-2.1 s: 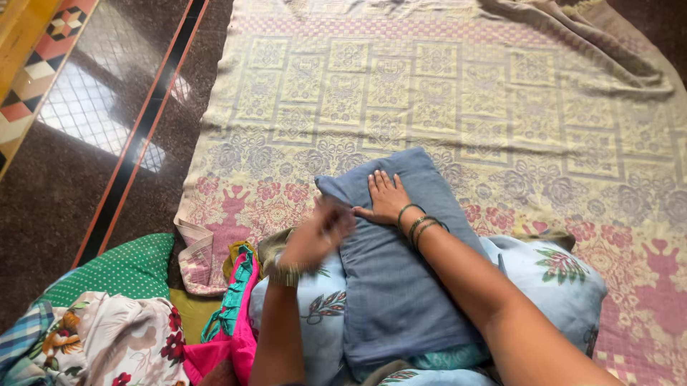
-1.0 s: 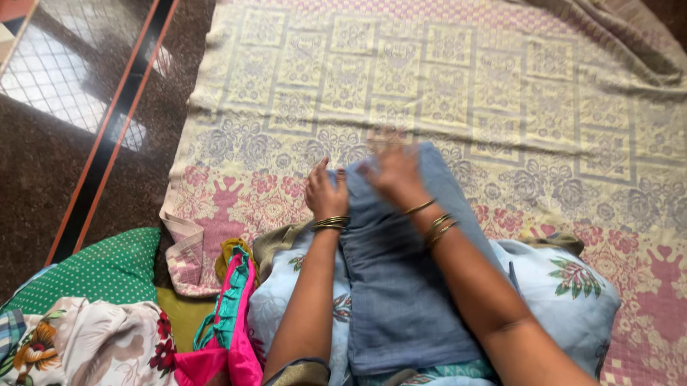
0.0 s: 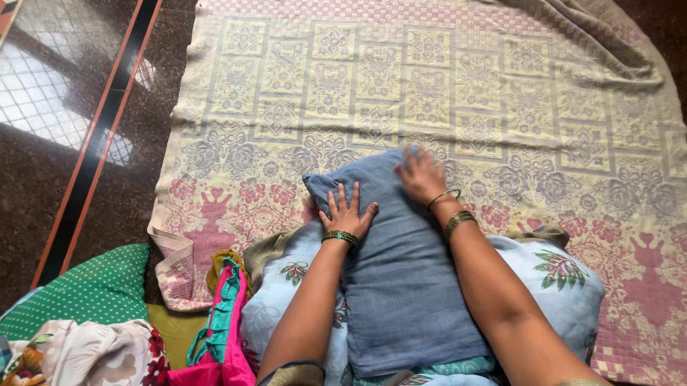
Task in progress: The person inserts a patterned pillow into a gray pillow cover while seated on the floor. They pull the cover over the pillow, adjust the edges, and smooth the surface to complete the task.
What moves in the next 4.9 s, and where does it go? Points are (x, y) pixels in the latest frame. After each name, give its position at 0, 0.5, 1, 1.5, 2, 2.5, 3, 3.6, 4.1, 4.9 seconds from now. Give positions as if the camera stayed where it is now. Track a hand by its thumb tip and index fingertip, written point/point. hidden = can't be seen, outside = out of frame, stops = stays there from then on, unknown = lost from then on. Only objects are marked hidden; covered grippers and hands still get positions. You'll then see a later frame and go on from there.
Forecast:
blue-gray pillow cover: (401, 263) (400, 266) (403, 263) (410, 262) (393, 259) (409, 258) (421, 248) (410, 284) (410, 271) (406, 235)
teal patterned pillow: (440, 369) (440, 369) (440, 369) (440, 369) (440, 369) (437, 383) (430, 381) (380, 385) (380, 370) (425, 338)
left hand: (379, 208)/(357, 183) (369, 204)/(351, 186) (329, 178)/(321, 173) (317, 172)/(311, 167) (329, 175)/(322, 168) (313, 171)/(309, 168) (287, 177)/(285, 175) (303, 174)/(299, 174) (315, 175)/(319, 182) (360, 195)/(348, 189)
right hand: (397, 164)/(410, 140) (390, 184)/(400, 160) (352, 233)/(355, 197) (344, 264)/(341, 226) (387, 215)/(393, 181) (430, 203)/(437, 200) (429, 217)/(432, 225) (414, 233)/(414, 228) (429, 237)/(429, 230) (452, 198)/(470, 190)

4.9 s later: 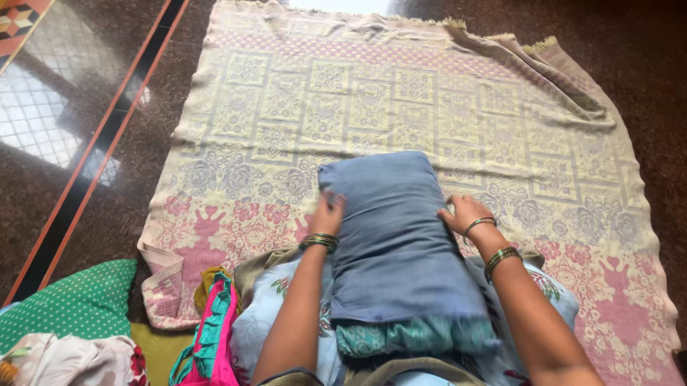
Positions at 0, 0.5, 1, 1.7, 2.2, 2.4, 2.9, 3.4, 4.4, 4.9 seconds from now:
blue-gray pillow cover: (391, 238) (386, 235) (392, 242) (389, 238) (396, 240) (392, 237) (402, 235) (408, 239) (478, 298) (391, 155)
teal patterned pillow: (408, 337) (398, 335) (399, 346) (404, 340) (394, 347) (401, 342) (407, 339) (419, 335) (621, 302) (403, 243)
left hand: (347, 199)/(335, 194) (353, 222)/(335, 204) (326, 191)/(323, 191) (333, 190)/(329, 189) (335, 190)/(331, 187) (337, 190)/(334, 186) (396, 332)/(405, 295) (344, 310)/(342, 300) (366, 129)/(371, 124) (322, 222)/(320, 212)
right hand: (434, 202)/(450, 196) (381, 177)/(402, 153) (340, 213)/(353, 177) (380, 184)/(395, 161) (344, 231)/(351, 195) (356, 244)/(355, 217) (441, 332)/(432, 292) (501, 319)/(486, 288) (641, 139)/(638, 129) (466, 210)/(451, 192)

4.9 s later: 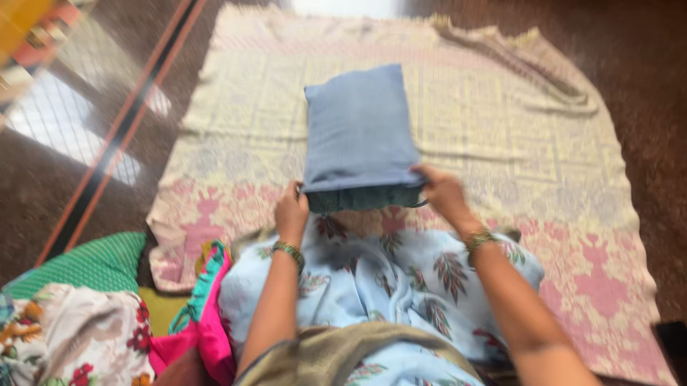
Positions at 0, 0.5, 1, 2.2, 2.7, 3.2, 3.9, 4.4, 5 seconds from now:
blue-gray pillow cover: (360, 131) (357, 135) (358, 141) (363, 134) (367, 143) (360, 144) (362, 137) (364, 135) (361, 148)
teal patterned pillow: (363, 198) (362, 212) (362, 215) (352, 195) (345, 221) (359, 215) (365, 210) (363, 202) (366, 216)
left hand: (303, 191)/(302, 183) (360, 222)/(360, 198) (348, 199)/(352, 192) (386, 174)/(381, 189) (394, 215)/(386, 210) (346, 226)/(334, 224) (324, 199)/(331, 208) (310, 213)/(301, 194) (331, 237)/(327, 238)
right hand: (428, 178)/(413, 162) (408, 223)/(406, 217) (411, 215)/(408, 200) (364, 214)/(364, 217) (390, 225)/(395, 230) (424, 201)/(427, 209) (342, 233)/(340, 234) (358, 198)/(353, 200) (334, 220)/(332, 216)

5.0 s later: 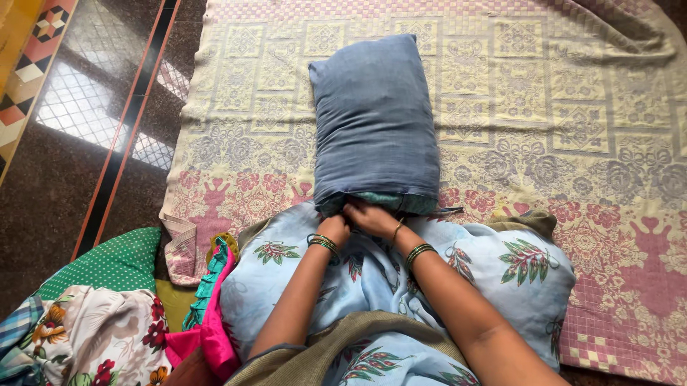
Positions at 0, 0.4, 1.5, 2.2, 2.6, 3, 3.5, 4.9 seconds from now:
blue-gray pillow cover: (376, 123) (378, 122) (376, 122) (374, 123) (374, 126) (364, 126) stops
left hand: (347, 224)/(343, 224) (344, 232)/(343, 230) (377, 219)/(371, 210) (425, 209)/(427, 201) (377, 233)/(375, 217) (366, 202)/(362, 175) (383, 202)/(377, 202) (381, 221)/(388, 207)
right hand: (348, 208)/(347, 203) (346, 215)/(355, 217) (433, 198)/(447, 194) (436, 201)/(441, 200) (434, 211)/(438, 210) (431, 212)/(438, 213) (438, 4)/outside (298, 102)/(304, 68)

